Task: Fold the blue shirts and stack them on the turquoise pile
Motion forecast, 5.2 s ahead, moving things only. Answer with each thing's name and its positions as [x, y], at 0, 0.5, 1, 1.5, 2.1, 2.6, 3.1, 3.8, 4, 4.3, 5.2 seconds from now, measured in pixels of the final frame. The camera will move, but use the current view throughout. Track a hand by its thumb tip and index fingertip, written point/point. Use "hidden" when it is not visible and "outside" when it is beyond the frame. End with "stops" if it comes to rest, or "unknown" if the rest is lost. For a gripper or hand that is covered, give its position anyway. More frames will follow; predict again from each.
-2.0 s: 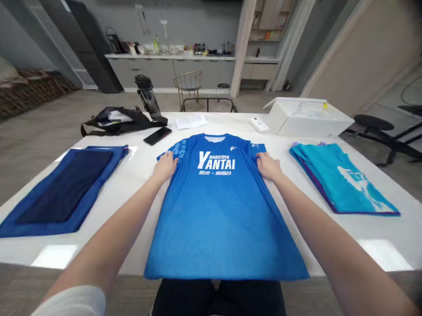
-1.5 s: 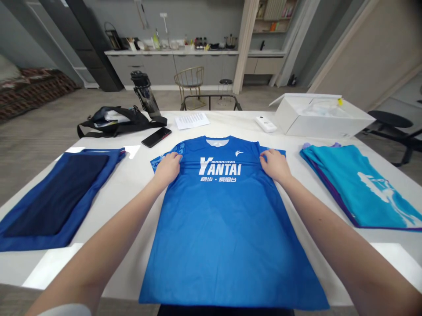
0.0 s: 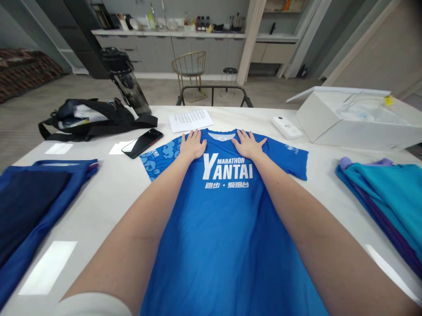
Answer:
blue Yantai marathon T-shirt: [228, 211] [232, 232] [232, 232] [232, 232] [233, 220] [236, 219] [225, 232] [215, 227] [214, 220] [213, 227] [212, 245]
left hand: [205, 139]/[200, 131] [226, 189]/[222, 171] [220, 293]/[219, 249] outside [242, 140]/[245, 137] [250, 134]/[251, 136] [224, 126]/[224, 131] [211, 152]/[207, 155] [193, 147]/[191, 144] [211, 180]/[215, 172] outside
right hand: [232, 138]/[238, 131] [241, 180]/[243, 166] [279, 270]/[279, 233] outside [304, 154]/[305, 150] [306, 157]/[311, 163] [219, 132]/[224, 144] [240, 129]/[240, 129] [236, 136]/[237, 130] [237, 166]/[236, 157] outside

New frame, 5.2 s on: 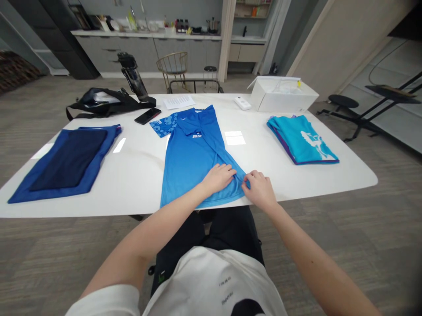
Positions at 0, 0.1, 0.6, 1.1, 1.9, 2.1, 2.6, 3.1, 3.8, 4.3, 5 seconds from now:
left hand: [232, 177]/[235, 175] [238, 182]/[240, 180] [223, 186]/[228, 185] [215, 199]/[220, 198] [211, 207]/[213, 206] [213, 209]/[214, 202] [211, 205]/[213, 200] [205, 166]/[205, 166] [188, 118]/[185, 118] [186, 111]/[184, 109] [208, 139]/[208, 132]
right hand: [244, 181]/[244, 181] [245, 184]/[244, 186] [250, 194]/[244, 189] [239, 199]/[234, 196] [241, 201]/[235, 198] [236, 205]/[236, 200] [236, 194]/[236, 196] [220, 157]/[220, 159] [209, 110]/[209, 105] [209, 108]/[210, 103] [209, 133]/[206, 128]

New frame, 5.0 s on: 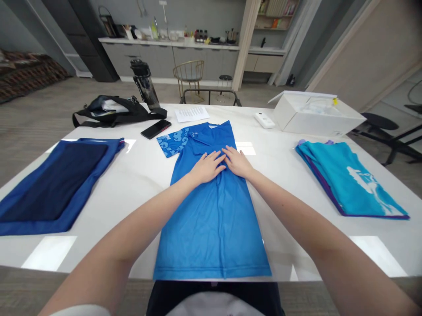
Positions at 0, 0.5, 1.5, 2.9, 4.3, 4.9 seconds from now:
left hand: [224, 168]/[224, 156] [229, 204]/[230, 188] [238, 267]/[242, 246] [163, 139]/[159, 138] [200, 146]/[203, 144] [208, 138]/[215, 137]
right hand: [225, 157]/[222, 150] [233, 185]/[231, 172] [252, 255]/[249, 254] [197, 134]/[196, 135] [214, 141]/[219, 147] [218, 147]/[220, 149]

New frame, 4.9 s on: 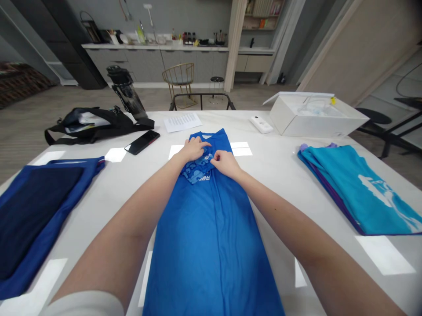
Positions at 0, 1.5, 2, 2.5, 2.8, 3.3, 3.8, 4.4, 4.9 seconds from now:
blue Yantai marathon T-shirt: [210, 209] [215, 202] [219, 200] [220, 206] [220, 215] [222, 221] [221, 241] [222, 250] [225, 238]
left hand: [202, 149]/[209, 148] [194, 126]/[194, 128] [194, 130]/[193, 128] [205, 160]/[206, 160] [209, 186]/[207, 186] [197, 229]/[197, 224] outside/[188, 314] outside outside
right hand: [213, 161]/[215, 163] [230, 134]/[230, 141] [228, 136]/[231, 138] [218, 160]/[212, 158] [211, 181]/[207, 179] [209, 210]/[206, 208] [205, 253]/[199, 249] [232, 298]/[218, 290] outside

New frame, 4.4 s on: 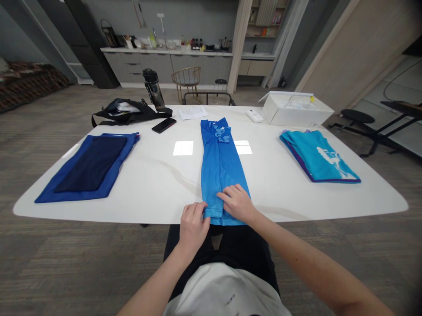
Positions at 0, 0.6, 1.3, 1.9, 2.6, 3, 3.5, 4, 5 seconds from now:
blue Yantai marathon T-shirt: [222, 167] [223, 166] [223, 168] [224, 169] [224, 167] [223, 163] [223, 159] stops
left hand: [201, 213]/[208, 208] [208, 220]/[216, 215] [212, 228]/[221, 222] [195, 211]/[206, 209] [207, 218]/[213, 220] [212, 174]/[210, 176] [212, 164]/[208, 165] [215, 160]/[212, 160] [211, 160]/[211, 158]
right hand: [226, 195]/[218, 194] [233, 210]/[229, 209] [243, 217]/[238, 218] [252, 213]/[245, 213] [258, 213]/[256, 217] [247, 177]/[247, 180] [244, 165]/[245, 166] [233, 163]/[237, 162] [234, 159]/[236, 159]

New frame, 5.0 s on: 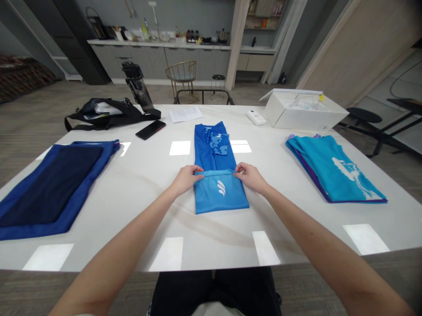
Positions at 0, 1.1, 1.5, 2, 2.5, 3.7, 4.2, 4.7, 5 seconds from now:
blue Yantai marathon T-shirt: [217, 171] [218, 166] [219, 157] [215, 157] [214, 144] stops
left hand: [205, 177]/[204, 173] [215, 169]/[210, 169] [215, 139]/[213, 138] [201, 145]/[200, 143] [200, 123]/[199, 118] [212, 132]/[209, 127] [212, 138]/[214, 133] [204, 145]/[204, 137] [213, 154]/[211, 146]
right hand: [233, 173]/[235, 173] [234, 166]/[236, 165] [237, 137]/[238, 136] [229, 146]/[230, 147] [226, 121]/[226, 122] [213, 129]/[215, 125] [214, 133]/[214, 130] [222, 141]/[224, 134] [213, 152]/[213, 145]

